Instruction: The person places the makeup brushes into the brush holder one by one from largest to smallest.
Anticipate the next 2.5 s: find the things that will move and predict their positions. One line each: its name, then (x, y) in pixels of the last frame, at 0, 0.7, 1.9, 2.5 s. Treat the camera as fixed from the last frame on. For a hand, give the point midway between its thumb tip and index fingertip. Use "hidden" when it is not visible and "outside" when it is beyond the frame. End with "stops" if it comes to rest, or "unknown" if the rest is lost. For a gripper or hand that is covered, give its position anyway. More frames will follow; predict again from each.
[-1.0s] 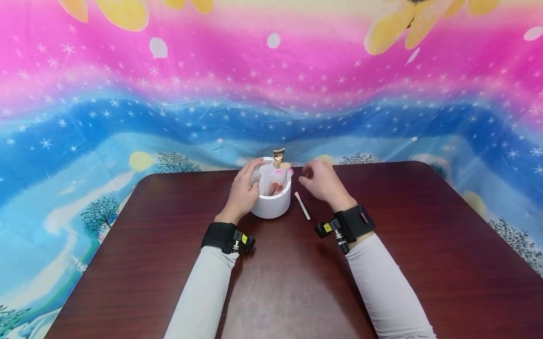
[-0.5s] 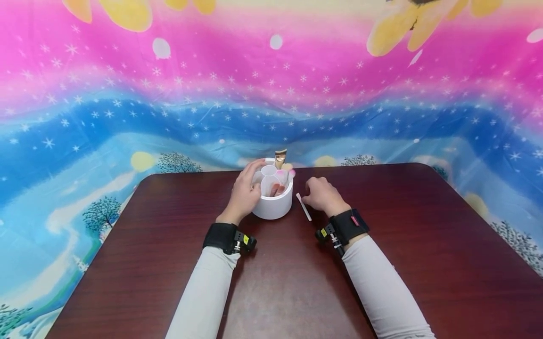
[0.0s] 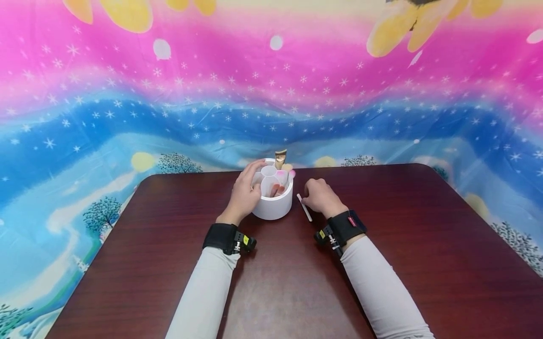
small white makeup brush: (305, 207) (311, 210) (311, 180) (293, 176)
right hand: (307, 201) (310, 203) (310, 175) (295, 169)

